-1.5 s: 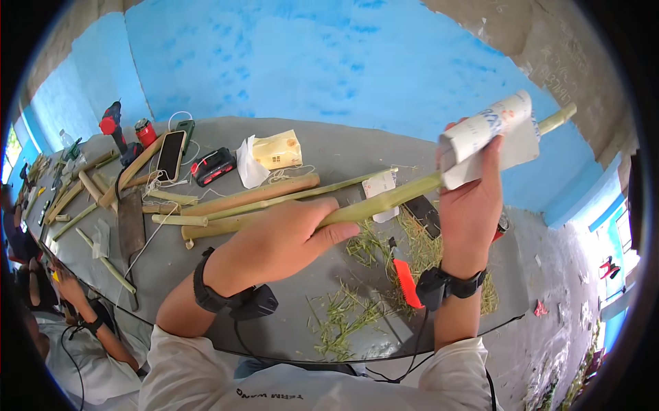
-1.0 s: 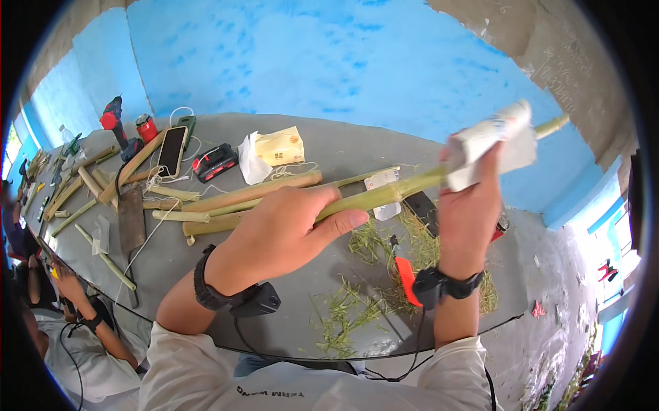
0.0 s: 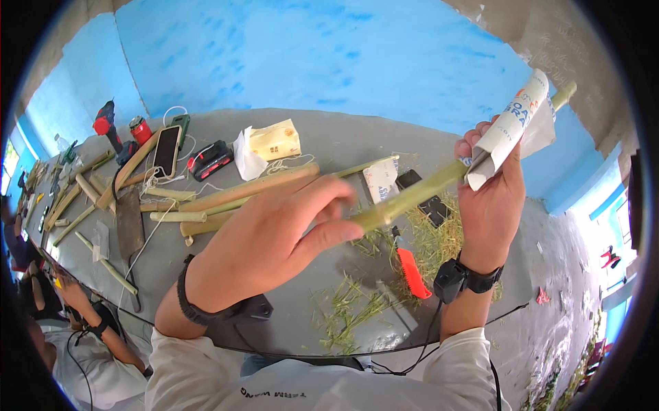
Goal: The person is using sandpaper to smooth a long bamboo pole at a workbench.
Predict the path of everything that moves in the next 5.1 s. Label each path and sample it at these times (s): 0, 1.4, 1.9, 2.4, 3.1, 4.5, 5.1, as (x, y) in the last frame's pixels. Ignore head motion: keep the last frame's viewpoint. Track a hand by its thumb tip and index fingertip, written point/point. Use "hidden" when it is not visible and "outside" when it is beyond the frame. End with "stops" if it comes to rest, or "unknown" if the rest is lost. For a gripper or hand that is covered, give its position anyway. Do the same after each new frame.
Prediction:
long green bamboo pole: (432, 185) (426, 189) (426, 179) (439, 181) (435, 183) (428, 174) (412, 164)
white printed sandpaper sheet: (513, 128) (496, 127) (499, 128) (519, 131) (498, 131) (492, 127) (436, 135)
left hand: (356, 226)/(336, 209) (350, 241)/(337, 240) (347, 191)/(331, 245) (352, 196)/(332, 245) (351, 200)/(337, 258) (345, 193)/(330, 244) (343, 192)/(338, 244)
right hand: (520, 139)/(498, 116) (511, 132)/(489, 110) (488, 139)/(476, 119) (526, 138)/(499, 115) (481, 143)/(469, 120) (500, 139)/(465, 122) (474, 144)/(440, 120)

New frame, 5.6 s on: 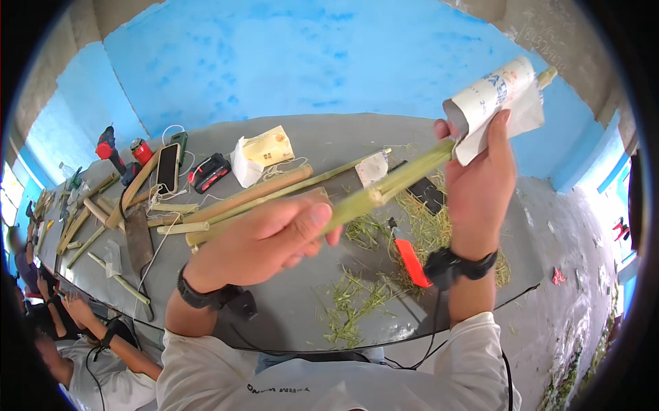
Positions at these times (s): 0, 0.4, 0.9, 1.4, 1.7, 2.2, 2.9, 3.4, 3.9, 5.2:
long green bamboo pole: (414, 171) (399, 174) (381, 158) (368, 169) (360, 170) (365, 170) (409, 158) (436, 295) (376, 311) (361, 332)
white printed sandpaper sheet: (495, 105) (453, 114) (460, 100) (393, 126) (423, 114) (404, 127) (385, 141) (408, 306) (387, 299) (398, 340)
left hand: (328, 203)/(329, 243) (329, 209)/(325, 236) (310, 206)/(304, 205) (314, 206)/(316, 223) (304, 197)/(310, 230) (307, 205)/(314, 219) (349, 246)/(342, 188) (361, 354)/(353, 353) (307, 334)/(295, 327) (308, 343)/(287, 333)
right hand: (499, 114)/(472, 90) (462, 122)/(425, 105) (446, 116)/(427, 102) (443, 127)/(404, 105) (457, 125)/(416, 99) (440, 128)/(406, 118) (384, 188)/(355, 151) (421, 308)/(376, 261) (394, 297)/(377, 277) (463, 322)/(397, 334)

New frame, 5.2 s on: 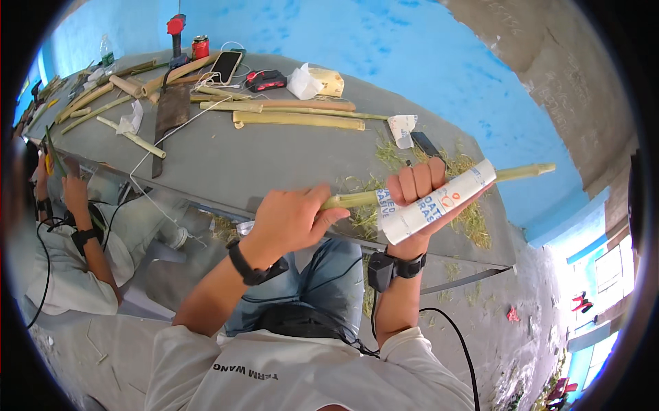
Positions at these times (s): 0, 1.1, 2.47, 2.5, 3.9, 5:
long green bamboo pole: (407, 191) (427, 219) (407, 214) (404, 214) (379, 232) (365, 251)
white printed sandpaper sheet: (435, 203) (452, 237) (403, 234) (403, 232) (388, 241) (443, 260)
left hand: (343, 213)/(320, 204) (326, 282)/(291, 287) (321, 266)/(311, 260) (317, 260)/(303, 259) (333, 265)/(318, 263) (340, 277)/(330, 270)
right hand: (485, 186)/(437, 194) (474, 228)/(424, 236) (456, 213)/(401, 232) (455, 213)/(397, 234) (460, 221)/(395, 241) (459, 254)/(432, 261)

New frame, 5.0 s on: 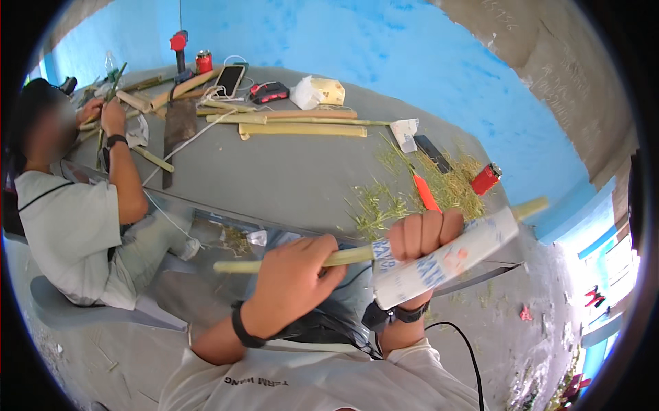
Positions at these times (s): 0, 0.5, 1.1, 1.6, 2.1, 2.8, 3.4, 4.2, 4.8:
long green bamboo pole: (371, 252) (391, 244) (389, 226) (372, 217) (366, 205) (328, 189) (361, 219) (371, 263) (380, 275)
white printed sandpaper sheet: (445, 257) (422, 257) (395, 248) (408, 217) (371, 197) (380, 211) (391, 237) (448, 240) (472, 259)
left hand: (348, 279)/(338, 272) (337, 277)/(315, 282) (330, 270)/(313, 270) (318, 251)/(303, 246) (306, 250)/(306, 228) (298, 270)/(289, 282) (319, 280)/(303, 287) (337, 290)/(321, 283) (336, 295)/(320, 309)
right hand: (460, 250)/(435, 259) (472, 219)/(425, 247) (454, 210)/(390, 214) (465, 191)/(420, 199) (403, 190)/(370, 163) (404, 226)/(393, 195) (451, 230)/(411, 208) (467, 213)/(451, 214) (510, 203)/(481, 237)

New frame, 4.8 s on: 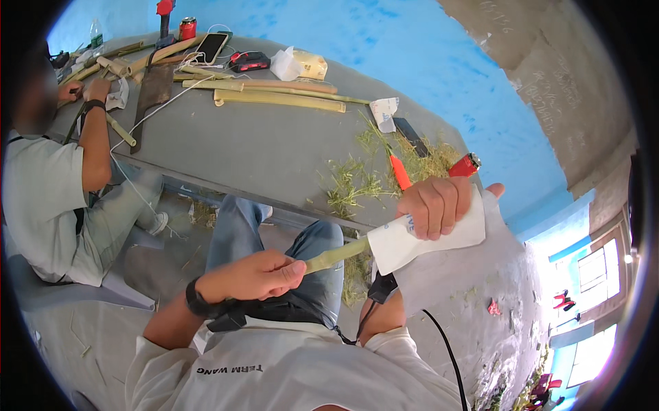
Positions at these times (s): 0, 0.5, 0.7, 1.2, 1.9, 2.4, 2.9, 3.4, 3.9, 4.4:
long green bamboo pole: (350, 251) (319, 218) (318, 220) (332, 213) (329, 233) (323, 229) (343, 249) (359, 274) (319, 240) (298, 226)
white printed sandpaper sheet: (448, 241) (406, 214) (392, 209) (396, 204) (404, 229) (403, 229) (413, 253) (432, 274) (436, 241) (427, 232)
left hand: (303, 272)/(286, 286) (295, 241)/(267, 240) (293, 242)/(270, 242) (298, 242)/(271, 252) (319, 249)/(289, 253) (316, 241)/(283, 246) (305, 270)/(282, 265) (305, 310)/(296, 305) (281, 249)/(260, 251) (281, 232)/(261, 237)
right hand: (490, 188)/(459, 218) (439, 192)/(423, 174) (432, 197)/(404, 170) (433, 186)/(415, 159) (434, 191)/(419, 203) (441, 190)/(421, 208) (453, 190)/(424, 232) (473, 190)/(430, 263) (485, 183)/(459, 213) (484, 191)/(447, 213)

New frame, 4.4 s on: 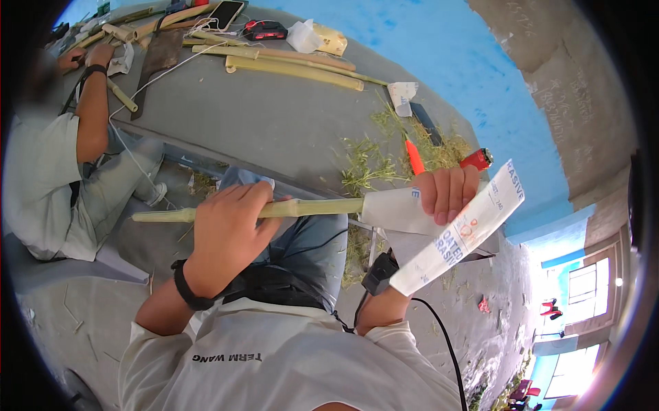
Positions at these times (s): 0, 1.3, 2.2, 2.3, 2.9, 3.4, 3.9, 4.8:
long green bamboo pole: (309, 208) (345, 262) (346, 224) (361, 214) (388, 196) (384, 193) (348, 219) (351, 201)
white printed sandpaper sheet: (445, 226) (486, 278) (454, 262) (474, 238) (408, 219) (409, 214) (463, 234) (398, 203)
left hand: (288, 212)/(265, 217) (272, 267)/(254, 262) (255, 234)/(240, 230) (231, 217)/(217, 214) (295, 231)/(277, 217) (312, 233)/(294, 219) (269, 232)/(248, 230) (316, 225)/(300, 207)
right hand: (504, 191)/(468, 209) (538, 206)/(482, 280) (507, 218)/(486, 227) (511, 222)/(496, 222) (445, 192)/(429, 187) (450, 189)/(427, 183) (491, 212)/(478, 214) (456, 186)/(426, 160)

